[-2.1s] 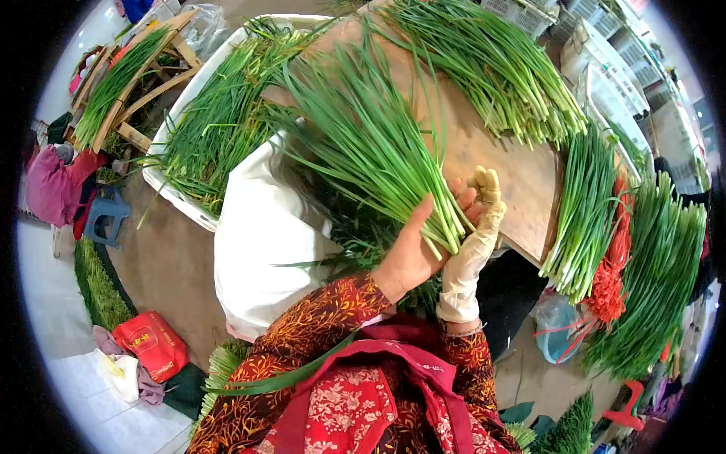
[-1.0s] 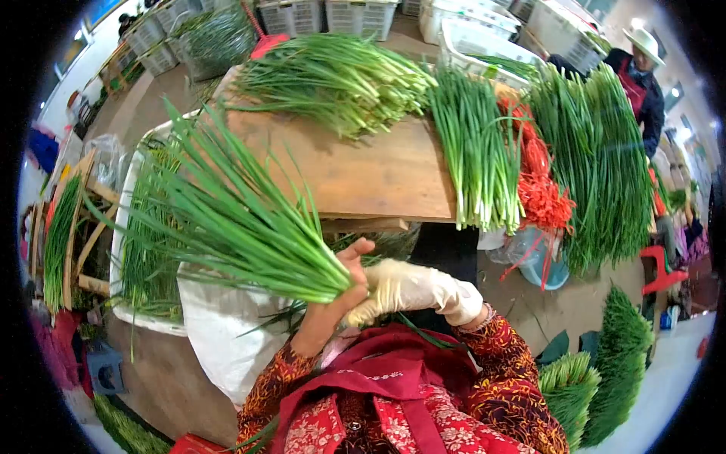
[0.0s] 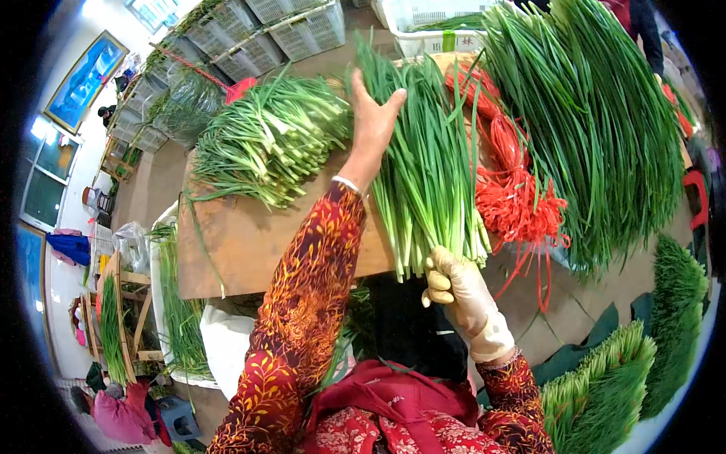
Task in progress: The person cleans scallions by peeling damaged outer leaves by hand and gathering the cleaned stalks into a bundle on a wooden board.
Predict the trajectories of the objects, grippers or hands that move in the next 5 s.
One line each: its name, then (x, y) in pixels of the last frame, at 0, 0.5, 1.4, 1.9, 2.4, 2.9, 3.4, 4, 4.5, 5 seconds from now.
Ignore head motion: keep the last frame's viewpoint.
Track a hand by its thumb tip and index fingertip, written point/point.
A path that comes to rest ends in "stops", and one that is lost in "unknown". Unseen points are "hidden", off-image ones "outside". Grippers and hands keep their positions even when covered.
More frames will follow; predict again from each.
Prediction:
loose bunch of green scallions: hidden hidden hidden hidden hidden hidden hidden (231, 261) (173, 270) (214, 266)
left hand: (401, 92)/(360, 71) (448, 186)/(467, 184) (444, 191)/(462, 187) (453, 198)/(468, 180) (446, 193)/(460, 165) (314, 322)/(318, 311) (239, 277)/(248, 261) (237, 272)/(244, 264) (183, 271)/(185, 264) (229, 260)/(240, 250)
right hand: (442, 248)/(433, 268) (458, 294)/(437, 308) (478, 354)/(474, 353) (481, 239)/(483, 227) (405, 367)/(409, 361) (293, 316)/(297, 302) (255, 232)/(268, 229) (257, 274)/(261, 268) (245, 291)/(242, 276) (239, 274)/(250, 273)

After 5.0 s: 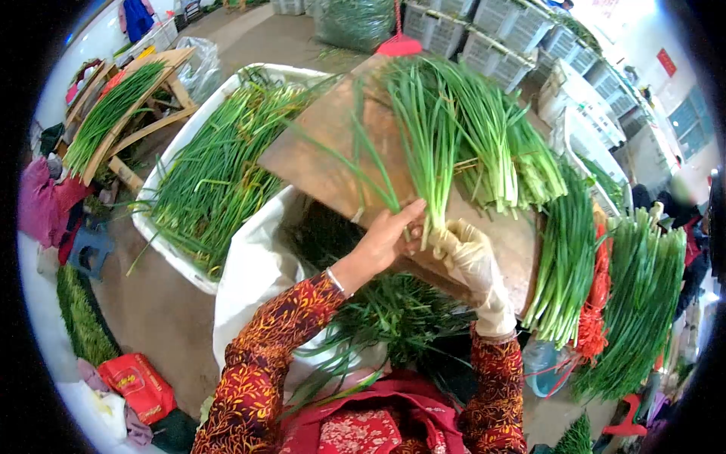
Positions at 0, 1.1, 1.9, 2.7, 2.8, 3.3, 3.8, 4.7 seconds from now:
loose bunch of green scallions: (377, 184) (344, 203) (351, 233) (342, 233) (342, 233) (354, 237) (341, 228) (301, 183)
left hand: (419, 202)/(428, 202) (364, 228)/(367, 233) (380, 261)/(388, 257) (386, 271)/(387, 261) (383, 266)/(387, 259) (395, 262)/(397, 265) (381, 257)/(387, 257) (368, 203)/(375, 206)
right hand: (438, 230)/(433, 236) (469, 204)/(465, 198) (404, 246)/(399, 246) (385, 256)/(392, 249) (388, 255)/(394, 247) (401, 294)/(407, 287) (416, 261)/(406, 260) (464, 244)/(475, 232)

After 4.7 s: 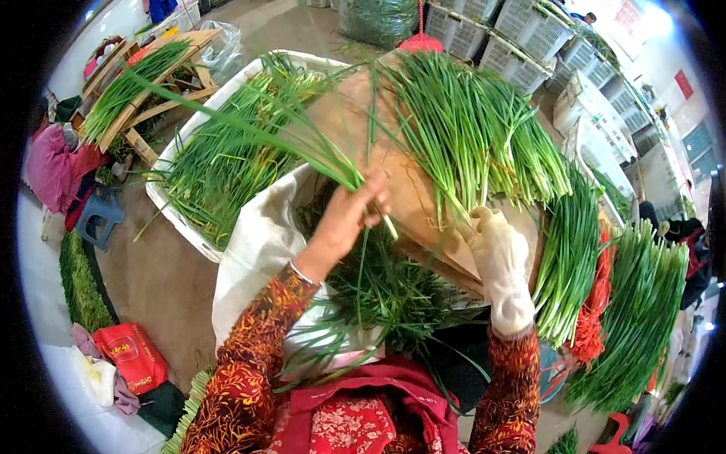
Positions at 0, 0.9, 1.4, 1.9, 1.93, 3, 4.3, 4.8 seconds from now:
loose bunch of green scallions: (318, 153) (357, 172) (301, 141) (312, 145) (317, 149) (368, 173) (253, 139) (330, 177)
left hand: (379, 176)/(385, 182) (409, 200)/(412, 198) (345, 153)/(354, 157) (355, 149)/(371, 152) (363, 157)/(378, 158) (396, 186)/(411, 197) (258, 155)/(288, 150) (345, 201)/(366, 196)
right hand: (468, 228)/(479, 217) (434, 207)/(431, 207) (413, 328)/(414, 323) (457, 224)/(468, 220) (457, 223)/(468, 219) (436, 295)/(431, 296) (524, 139)/(515, 143) (516, 178)/(503, 159)

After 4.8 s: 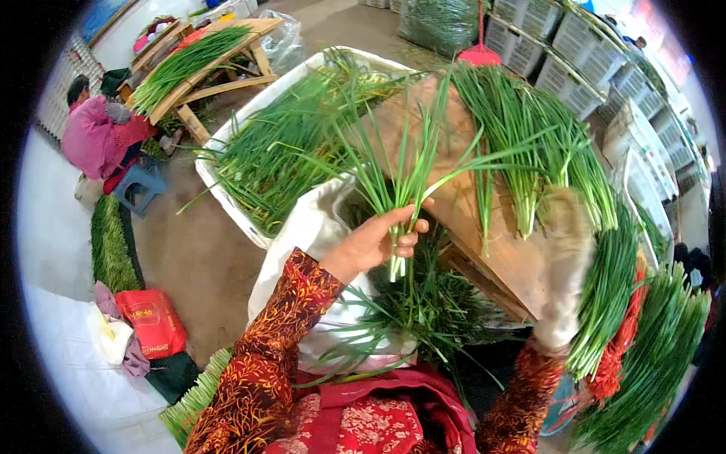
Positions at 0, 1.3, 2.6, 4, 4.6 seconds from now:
loose bunch of green scallions: (397, 182) (408, 193) (430, 168) (437, 179) (440, 204)
single scallion stalk: (484, 187) (484, 187) (476, 200) (468, 195) (465, 230)
left hand: (410, 207)/(429, 205) (445, 231)/(453, 224) (452, 195)/(455, 201) (464, 215)/(462, 211) (466, 251)/(469, 252)
right hand: (575, 209)/(566, 188) (449, 261)/(452, 253) (495, 248)/(487, 249) (467, 247)/(480, 239) (474, 288)/(477, 286)

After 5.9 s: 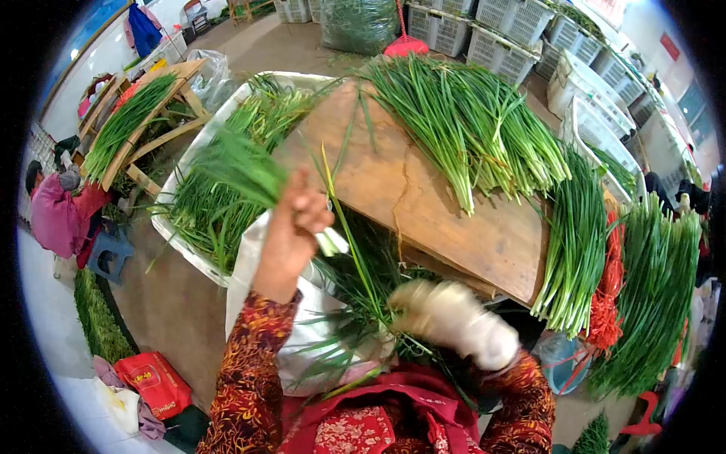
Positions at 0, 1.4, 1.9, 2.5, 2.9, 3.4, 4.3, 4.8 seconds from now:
loose bunch of green scallions: (255, 176) (338, 185) (324, 183) (322, 193) (341, 197) (322, 194) (334, 185) (362, 174)
left hand: (290, 183)/(307, 168) (378, 216)/(386, 218) (352, 229)/(361, 229) (349, 213)/(365, 208) (367, 218)/(381, 209) (362, 204)/(381, 199) (377, 201)/(382, 201) (404, 207)/(406, 202)
right hand: (398, 321)/(400, 301) (409, 337)/(409, 324) (404, 106)/(398, 112) (656, 126)/(650, 104) (520, 169)/(522, 148) (471, 214)/(458, 223) (427, 210)/(438, 210) (425, 246)/(427, 241)

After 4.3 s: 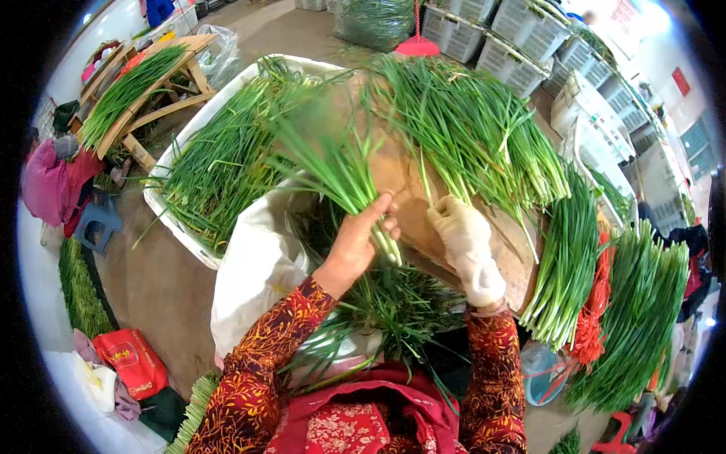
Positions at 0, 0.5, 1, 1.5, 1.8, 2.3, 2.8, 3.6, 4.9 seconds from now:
loose bunch of green scallions: (343, 176) (373, 168) (363, 189) (348, 172) (353, 177) (318, 173) (298, 141) (332, 148) (324, 146)
single scallion stalk: hidden hidden hidden (410, 133) (410, 133) (410, 133) (417, 122) (377, 163) hidden
left hand: (384, 198)/(388, 198) (411, 206)/(412, 202) (407, 224)/(407, 219) (395, 218)/(398, 215) (390, 229)/(397, 227) (338, 207)/(348, 200) (349, 172)/(353, 171) (382, 176)/(380, 180) (367, 182)/(365, 190)
right hand: (430, 212)/(441, 213) (428, 247)/(430, 243) (475, 240)/(473, 241) (419, 246)/(417, 245) (399, 200)/(415, 184) (577, 185)/(574, 150) (408, 179)/(425, 171) (401, 211)/(402, 210) (384, 214)/(393, 210)

